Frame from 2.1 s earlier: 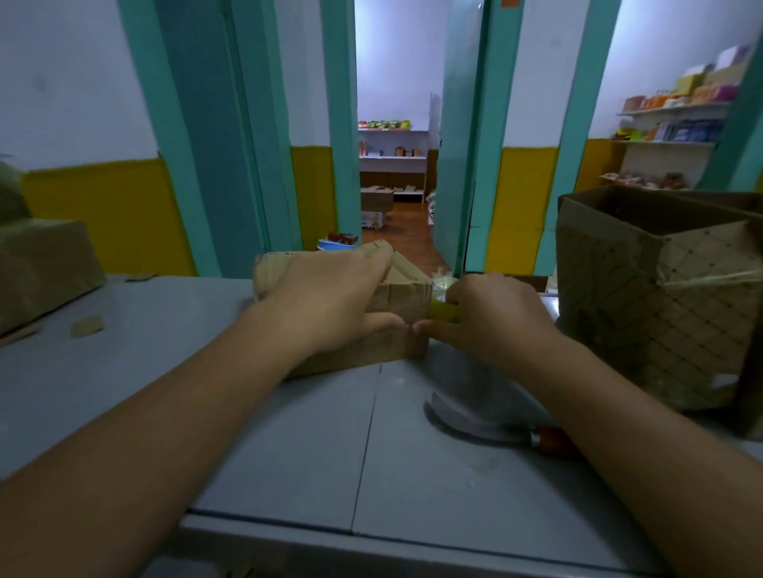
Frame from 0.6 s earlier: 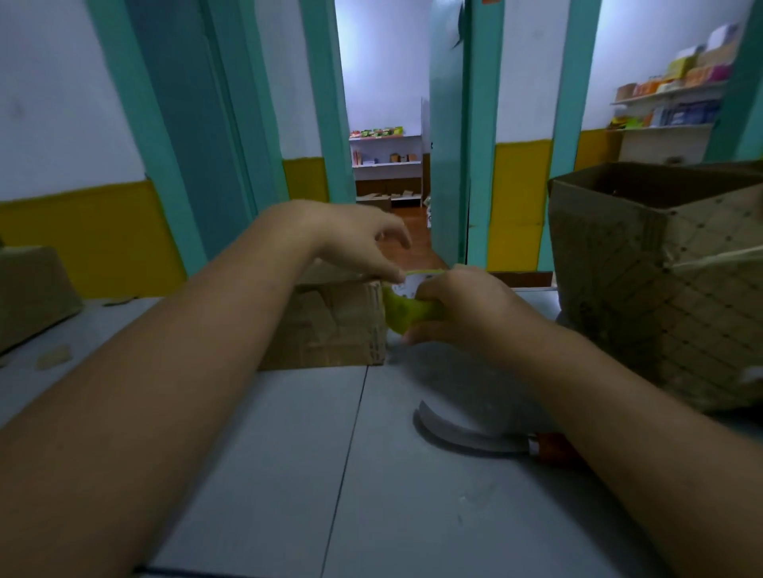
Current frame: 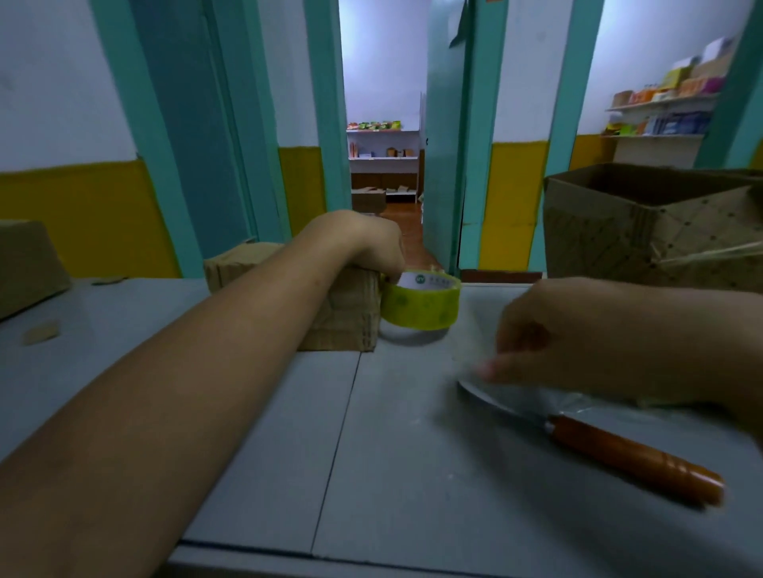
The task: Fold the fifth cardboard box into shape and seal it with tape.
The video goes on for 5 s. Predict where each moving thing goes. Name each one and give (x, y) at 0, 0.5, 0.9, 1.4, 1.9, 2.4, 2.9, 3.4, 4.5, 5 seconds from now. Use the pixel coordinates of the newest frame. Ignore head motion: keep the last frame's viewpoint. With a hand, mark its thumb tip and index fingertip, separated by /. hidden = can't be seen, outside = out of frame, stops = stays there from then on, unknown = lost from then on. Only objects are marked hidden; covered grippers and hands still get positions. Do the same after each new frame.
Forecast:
small cardboard box with shipping label: (304, 298) (301, 299) (296, 300) (296, 301) (295, 300) (297, 299) (301, 295) (288, 304) (281, 313) (263, 290)
yellow-green roll of packing tape: (420, 300) (424, 304) (423, 300) (419, 301) (423, 300) (417, 307) (469, 321) (496, 311) (478, 327) (445, 315)
curved knife with wooden handle: (578, 437) (513, 350) (454, 333) (419, 311) (453, 397) (475, 425) stops
left hand: (394, 281)/(393, 273) (398, 286)/(395, 278) (395, 277)/(390, 276) (397, 276)/(392, 267) (400, 276)/(392, 267) (402, 280)/(390, 273) (412, 223)/(385, 236) (345, 335)/(361, 258) (368, 310)/(365, 236) (413, 356)/(426, 262)
right hand: (461, 366)/(501, 372) (520, 376)/(532, 405) (454, 348)/(453, 367) (415, 308)/(440, 336) (418, 399)/(476, 439) (414, 330)/(405, 291) (429, 335)/(452, 322) (383, 333)/(381, 325) (449, 329)/(478, 313) (453, 295)/(448, 301)

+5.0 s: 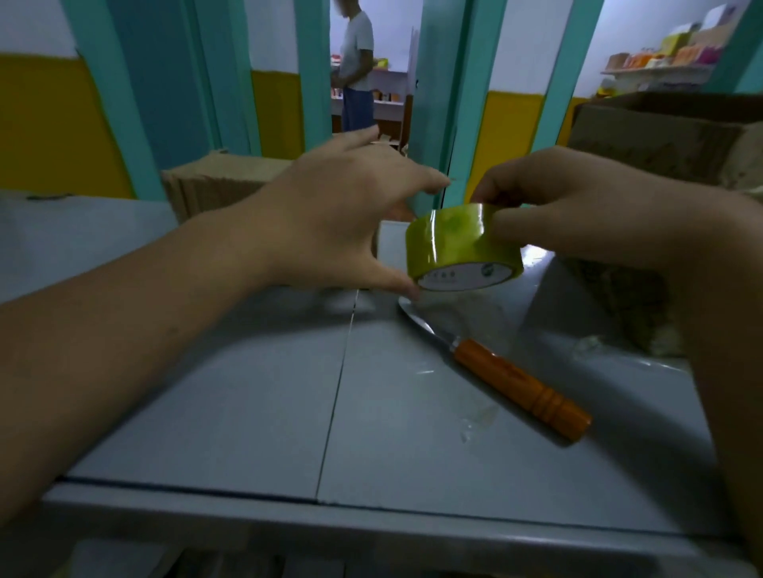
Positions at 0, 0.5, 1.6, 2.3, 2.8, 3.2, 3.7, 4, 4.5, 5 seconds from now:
small cardboard box with shipping label: (265, 212) (265, 212) (265, 212) (265, 212) (265, 212) (265, 212) (277, 210) (283, 219) (286, 221) (289, 220)
yellow-green roll of packing tape: (464, 247) (440, 245) (400, 200) (339, 258) (330, 295) (360, 288) (354, 330) (368, 309) (373, 304) (378, 299)
left hand: (424, 291)/(442, 188) (453, 278)/(440, 226) (408, 252)/(400, 192) (300, 245)/(384, 172) (318, 299)/(368, 242) (348, 271)/(368, 236) (322, 155)/(330, 121) (352, 225)/(382, 181) (350, 207)/(358, 176) (356, 205)/(367, 175)
right hand: (481, 220)/(468, 232) (430, 239)/(444, 229) (473, 180)/(498, 214) (507, 161)/(489, 115) (566, 121)/(462, 155) (453, 114)/(449, 116) (416, 128)/(404, 119) (372, 131)/(375, 142) (382, 142)/(384, 152) (381, 154)/(382, 164)

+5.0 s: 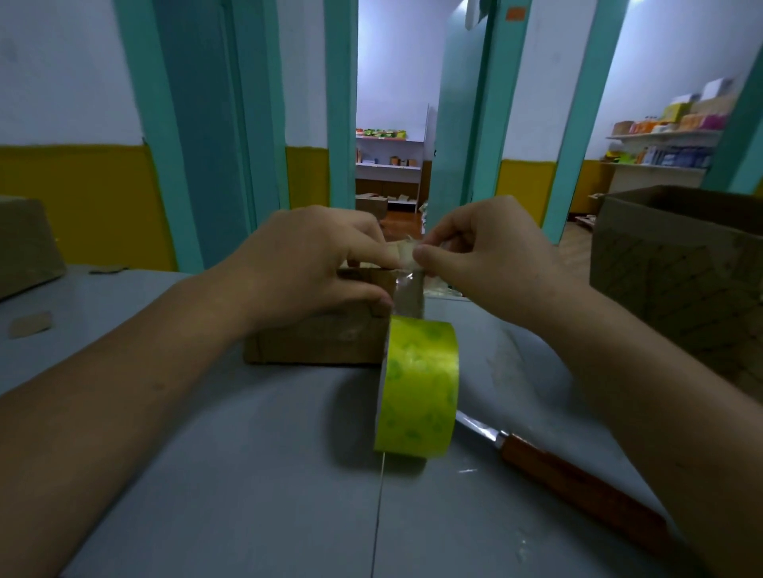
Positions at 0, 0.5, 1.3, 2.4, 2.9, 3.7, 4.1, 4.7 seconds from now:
small cardboard box with shipping label: (334, 310) (336, 315) (329, 313) (288, 295) (289, 273) (252, 246) (261, 254) (287, 263)
yellow-green roll of packing tape: (416, 386) (415, 382) (416, 379) (405, 339) (393, 307) (420, 331) (425, 329) (428, 309)
left hand: (397, 299)/(405, 266) (392, 313)/(396, 273) (386, 320)/(419, 268) (348, 291)/(362, 255) (333, 249)/(342, 215) (305, 197)/(307, 165) (308, 200)/(311, 173) (328, 209)/(337, 181)
right hand: (418, 248)/(420, 257) (407, 268)/(418, 273) (430, 306)/(463, 372) (383, 307)/(382, 331) (392, 313)/(377, 321) (390, 294)/(387, 319) (391, 296)/(394, 321) (399, 292)/(404, 308)

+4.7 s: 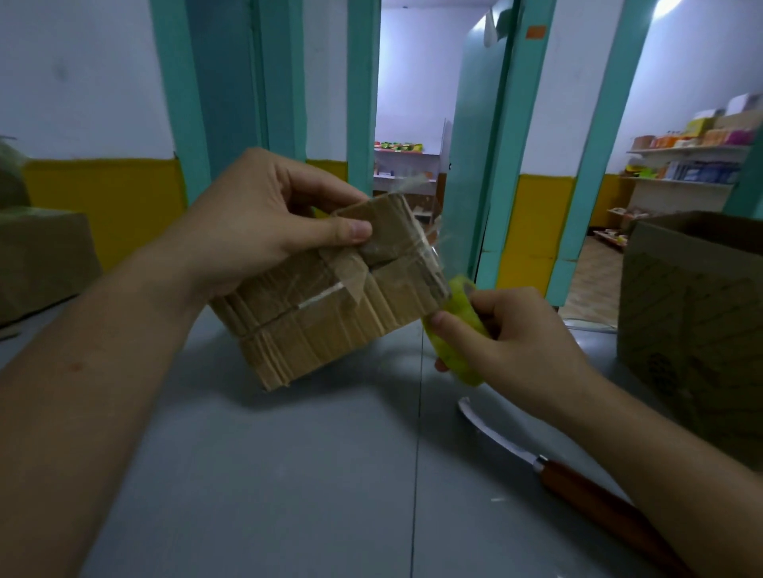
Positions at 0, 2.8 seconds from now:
yellow-green roll of packing tape: (459, 331) (439, 445)
left hand: (367, 233)/(376, 207) (491, 341)/(516, 299)
right hand: (432, 314)/(435, 330) (534, 462)/(584, 452)

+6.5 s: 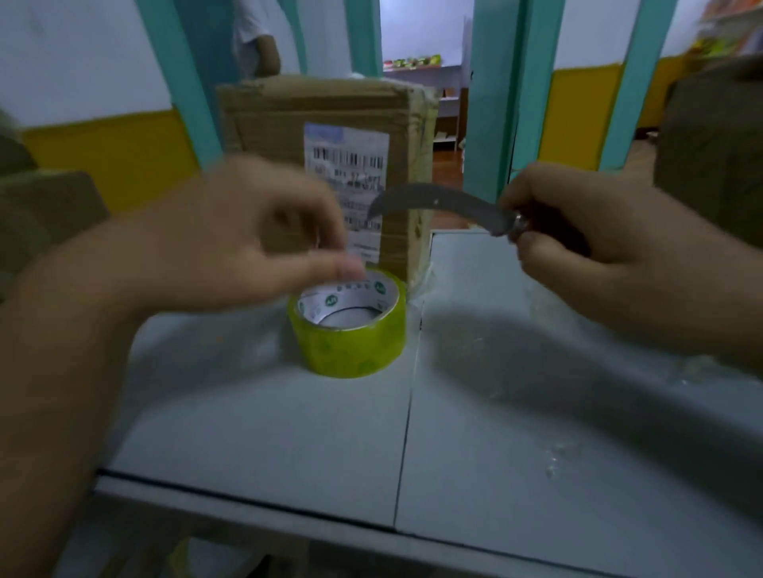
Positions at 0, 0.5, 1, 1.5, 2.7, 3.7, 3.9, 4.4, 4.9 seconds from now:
small cardboard box with shipping label: (331, 185) (332, 183) (325, 193) (329, 194) (313, 204) (320, 184) stops
yellow-green roll of packing tape: (348, 322) (328, 327) (292, 311) (295, 314) (295, 314) (345, 313) (345, 312) (339, 320) (338, 321)
curved knife with wooden handle: (531, 224) (415, 159) (410, 178) (422, 177) (478, 297) (486, 294) (482, 294) (474, 302) (485, 305)
left hand: (365, 274)/(345, 250) (359, 350)/(335, 354) (331, 322)/(295, 334) (317, 220)/(264, 189) (332, 285)/(363, 197) (375, 274)/(401, 268) (378, 296)/(419, 280) (380, 295)/(405, 302) (382, 296)/(405, 304)
right hand: (529, 259)/(518, 253) (361, 200)/(381, 86) (374, 203)/(378, 95) (373, 215)/(385, 86) (447, 298)/(455, 316) (461, 280)/(455, 299) (456, 280)/(452, 295) (447, 282)/(444, 302) (458, 287)/(451, 306)

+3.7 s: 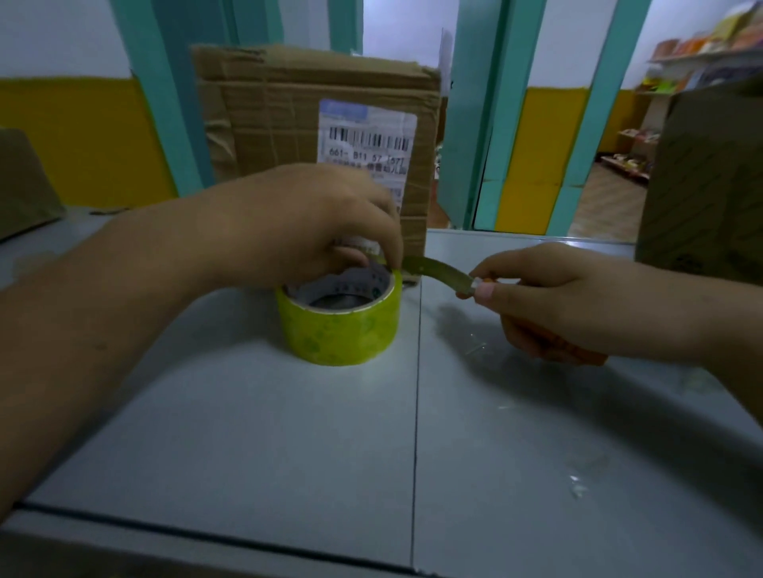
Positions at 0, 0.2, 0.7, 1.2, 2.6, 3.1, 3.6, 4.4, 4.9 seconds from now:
small cardboard box with shipping label: (320, 161) (320, 161) (320, 161) (320, 161) (320, 161) (340, 163) (338, 151) (387, 199) (396, 194)
yellow-green roll of packing tape: (340, 310) (341, 309) (331, 317) (331, 319) (295, 329) stops
curved knife with wooden handle: (495, 296) (490, 295) (481, 303) (494, 307) (570, 375) stops
left hand: (374, 268)/(404, 264) (377, 292)/(426, 276) (378, 292)/(408, 300) (381, 293)/(408, 303) (343, 244)/(392, 259) (301, 138)/(295, 63) (304, 142)/(274, 3) (311, 143)/(351, 153) (312, 160)/(345, 155)
right hand: (472, 278)/(460, 300) (467, 279)/(459, 295) (457, 280)/(448, 302) (470, 286)/(457, 306) (469, 275)/(472, 277) (409, 273)/(416, 254) (402, 252)/(422, 253) (499, 136)/(474, 180) (493, 166)/(489, 135)

